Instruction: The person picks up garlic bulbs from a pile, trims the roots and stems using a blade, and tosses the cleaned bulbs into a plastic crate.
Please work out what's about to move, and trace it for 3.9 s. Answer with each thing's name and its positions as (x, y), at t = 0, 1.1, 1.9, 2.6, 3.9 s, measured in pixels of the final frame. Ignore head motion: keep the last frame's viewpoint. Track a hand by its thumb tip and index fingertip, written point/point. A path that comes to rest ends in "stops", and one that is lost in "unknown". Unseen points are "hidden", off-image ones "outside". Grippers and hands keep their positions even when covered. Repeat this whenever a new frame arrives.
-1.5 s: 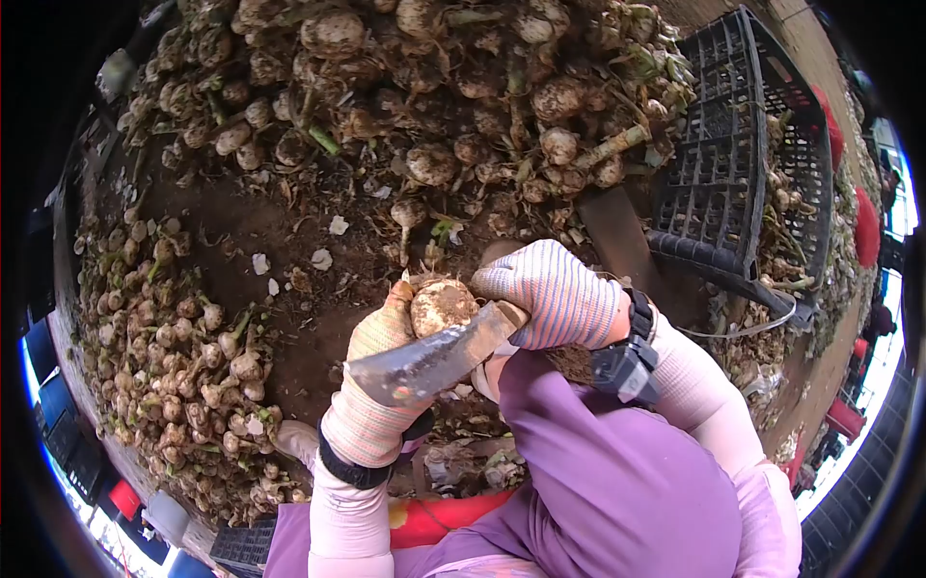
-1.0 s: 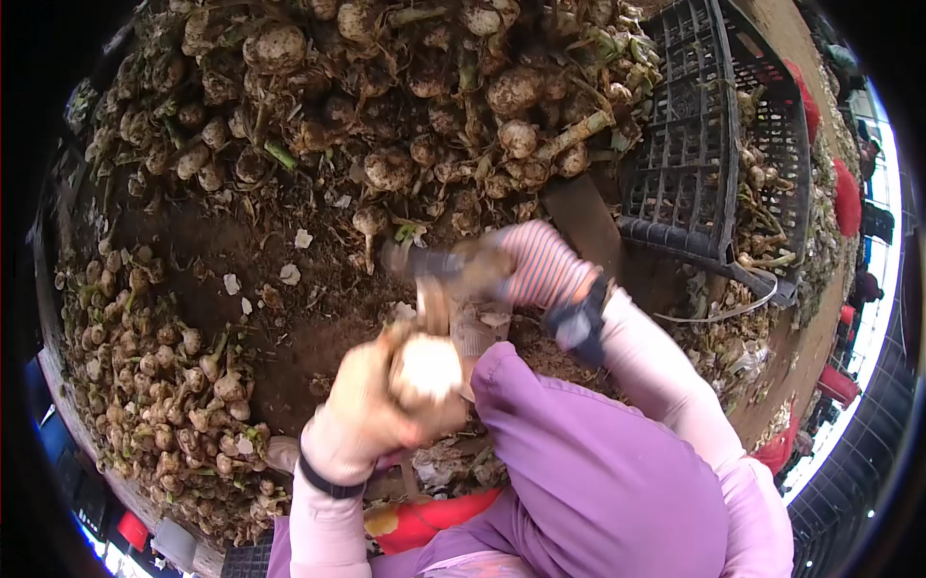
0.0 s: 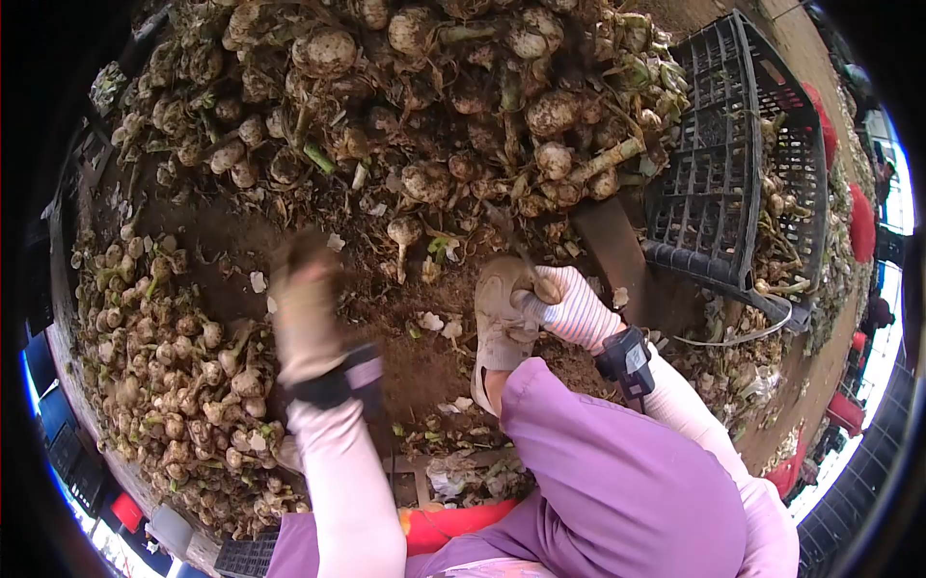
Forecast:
broad knife with wooden handle: (524, 260) (430, 354) (532, 285) (545, 234) (427, 344)
small garlic bulb with thin stem: (404, 231) (446, 304) (394, 311) hidden hidden
muddy garlic bulb: (424, 182) (424, 182) (424, 182) (424, 182) (419, 287)
left hand: (348, 257)/(316, 234) (435, 288)/(446, 279) (359, 291)/(405, 274) (289, 250)/(288, 222) (441, 336)/(417, 289)
right hand: (518, 299)/(522, 305) (493, 347)/(495, 307) (510, 305)/(515, 304) (529, 293)/(529, 298) (508, 320)/(491, 296)

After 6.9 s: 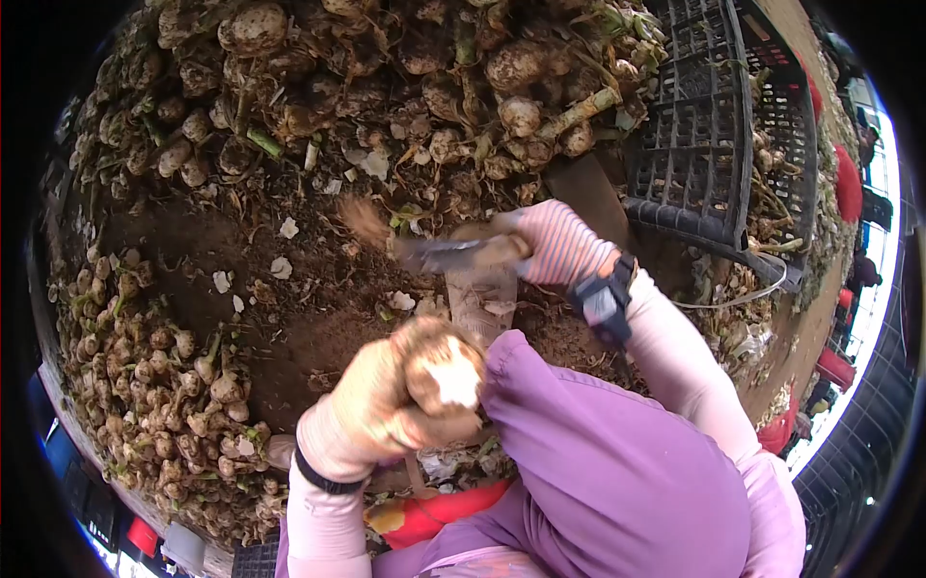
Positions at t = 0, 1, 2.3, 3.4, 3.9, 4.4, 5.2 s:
broad knife with wooden handle: (460, 254) (547, 181) (439, 253) (453, 245) (523, 224) (456, 198) (385, 372)
garlic bulb with dry stem: hidden hidden (409, 279) (441, 381) hidden hidden hidden
large garlic bulb with thick stem: hidden hidden hidden hidden hidden (341, 199) (366, 314)
left hand: (477, 393)/(480, 354) (115, 317)/(101, 284) (388, 322)/(387, 267) (429, 407)/(431, 331) (175, 263)/(171, 253) (338, 281)/(332, 241) (322, 292)/(370, 277)
right hand: (506, 262)/(502, 242) (514, 252)/(520, 261) (487, 291)/(487, 275) (501, 257)/(497, 235) (503, 248)/(506, 243) (480, 240)/(483, 228) (464, 335)/(447, 298)

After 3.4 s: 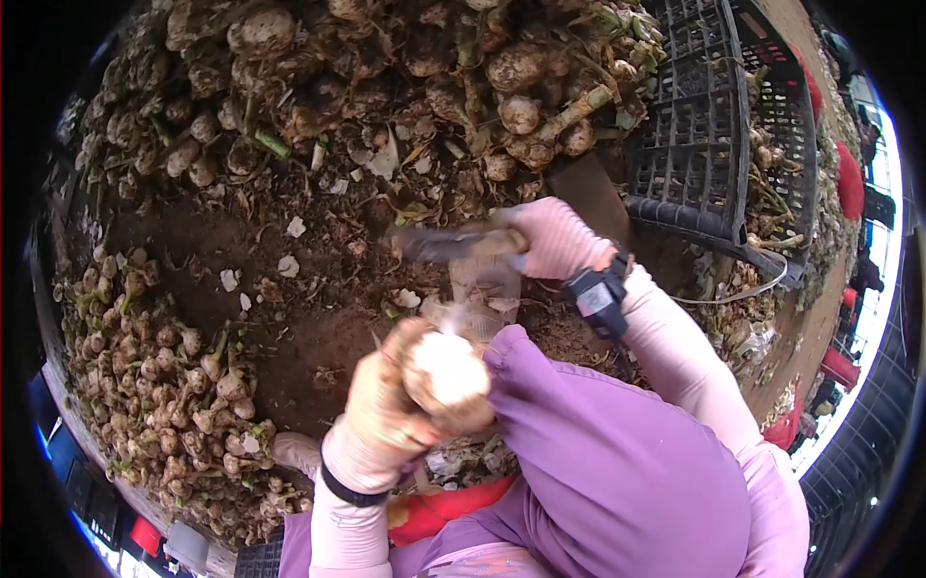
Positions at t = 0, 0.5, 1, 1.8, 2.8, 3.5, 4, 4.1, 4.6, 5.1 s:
broad knife with wooden handle: (457, 243) (525, 220) (459, 197) (390, 364) (474, 223) (447, 247) (494, 182) (479, 196) (486, 252) (476, 218)
large garlic bulb with thick stem: hidden hidden (348, 197) (372, 307) (377, 371) (343, 337) hidden hidden hidden hidden
garlic bulb with long stem: hidden hidden (299, 132) (299, 132) (299, 132) (299, 132) (299, 132) (299, 132) (309, 274) (249, 276)
left hand: (432, 394)/(435, 323) (185, 257)/(182, 248) (345, 277)/(339, 238) (329, 285)/(376, 272) (399, 371)/(426, 348) (273, 313)/(304, 286) (184, 249)/(163, 220) (282, 160)/(251, 124) (251, 267)/(314, 216) (235, 336)/(259, 245)
right hand: (504, 254)/(500, 233) (506, 244)/(509, 239) (483, 236)/(486, 225) (468, 327)/(451, 292) (502, 246)/(496, 227) (448, 283)/(444, 268) (480, 254)/(478, 254) (476, 262)/(470, 255) (465, 277)/(464, 267) (474, 283)/(476, 278)

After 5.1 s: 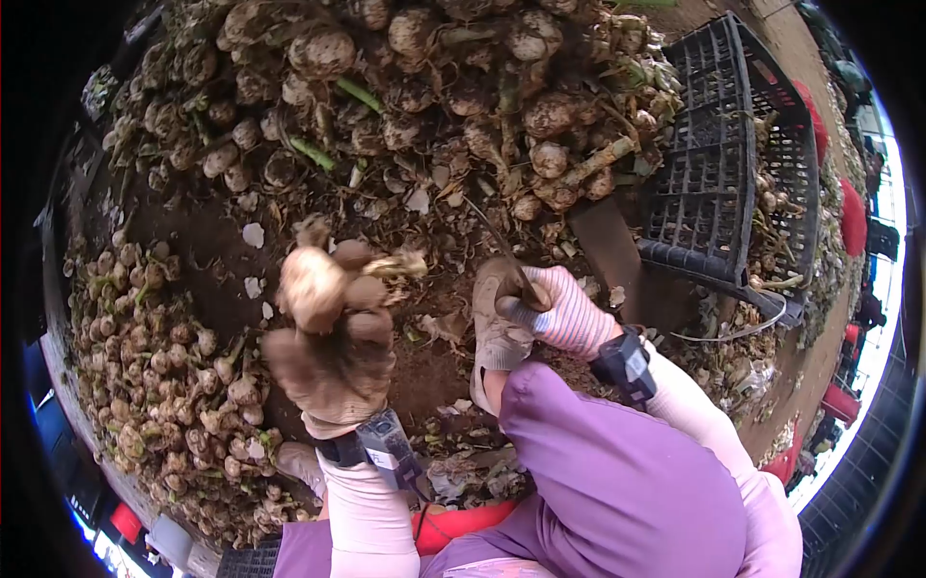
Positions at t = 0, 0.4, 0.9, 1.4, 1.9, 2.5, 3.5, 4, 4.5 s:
broad knife with wooden handle: (508, 254) (419, 372) (483, 327) (552, 264) (496, 266) (575, 193) (550, 231) (480, 257) (492, 250)
garlic bulb with long stem: (311, 286) (404, 322) (436, 367) hidden hidden hidden hidden hidden hidden
small garlic bulb: hidden hidden hidden hidden (416, 282) (455, 249) hidden hidden hidden
left hand: (293, 340)/(319, 259) (391, 313)/(398, 291) (475, 403)/(444, 341) (247, 350)/(220, 308) (423, 307)/(409, 264) (502, 274)/(490, 232) (403, 210)/(383, 149) (437, 293)/(408, 244) (445, 332)/(407, 287)
right hand: (503, 313)/(503, 309) (492, 347)/(491, 315) (507, 306)/(494, 286) (526, 276)/(527, 276) (528, 301)/(522, 273) (543, 261)/(539, 256) (534, 266)/(534, 266) (513, 292)/(514, 271) (523, 291)/(522, 267)

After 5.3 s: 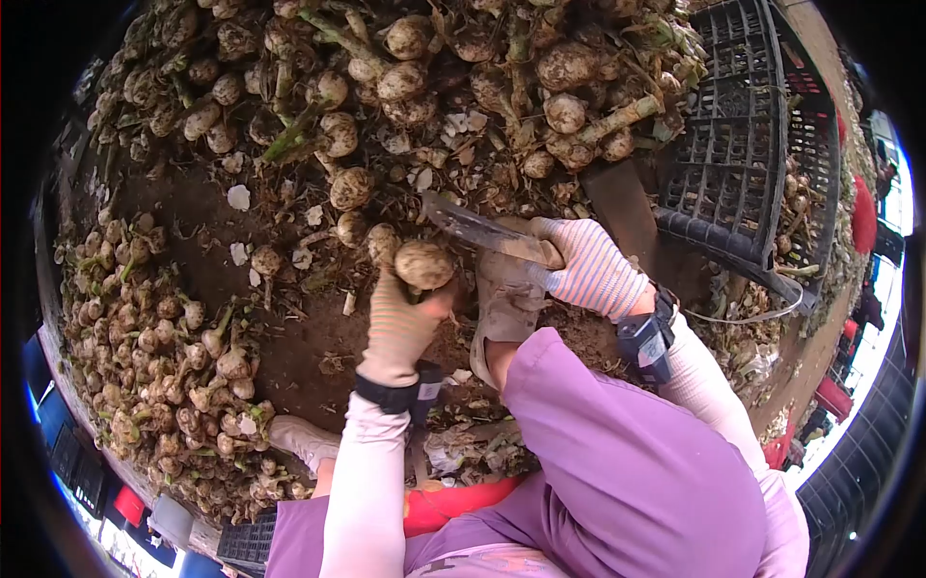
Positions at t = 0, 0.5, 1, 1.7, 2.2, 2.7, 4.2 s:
broad knife with wooden handle: (489, 233) (418, 344) (500, 238) (519, 243) (497, 226) (377, 342) (398, 349)
garlic bulb with green stem: (422, 264) (416, 286) (449, 376) (306, 343) hidden hidden hidden
garlic bulb with thin brown stem: (266, 260) (266, 260) (266, 260) (266, 260) (274, 256) (365, 289) (395, 294)
left hand: (456, 289)/(423, 250) (389, 290)/(429, 275) (476, 400)/(470, 325) (263, 314)/(255, 285) (276, 248)/(247, 254) (304, 268)/(359, 258) (337, 264)/(366, 239)
right hand: (529, 275)/(520, 235) (498, 322)/(490, 276) (525, 257)/(523, 236) (509, 266)/(499, 251) (496, 270)/(494, 260) (478, 316)/(452, 273) (482, 321)/(465, 283)

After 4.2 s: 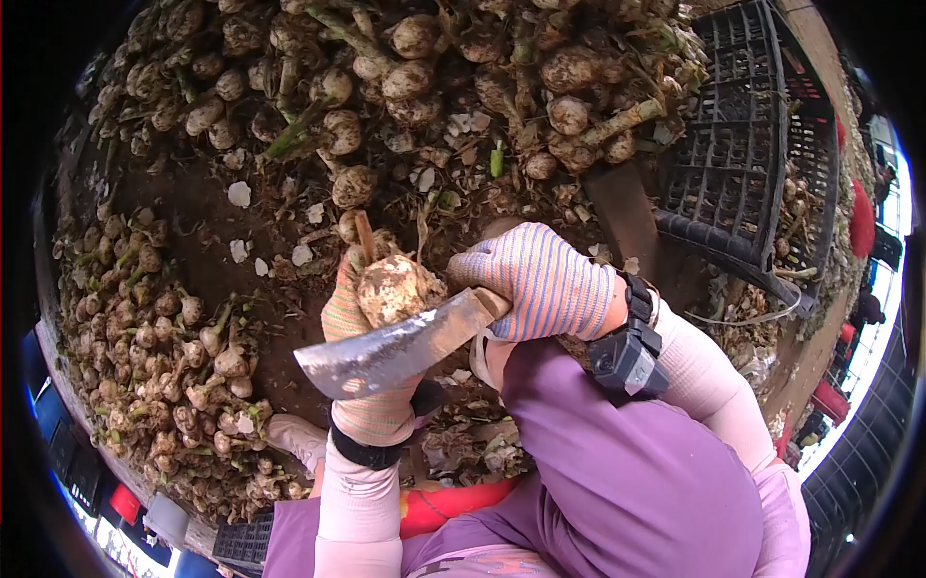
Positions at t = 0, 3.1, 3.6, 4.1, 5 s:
broad knife with wooden handle: (401, 347) (456, 351) (526, 221) (517, 258) (516, 200)
garlic bulb with green stem: (353, 186) (445, 309) (374, 282) (220, 366) hidden
left hand: (340, 261)/(370, 236) (394, 269)/(444, 277) (366, 325)/(357, 227) (214, 357)/(206, 330) (72, 394)/(73, 374)
right hand: (485, 320)/(469, 282) (506, 325)/(494, 286) (524, 264)/(522, 256) (495, 290)/(490, 279) (503, 264)/(497, 262)

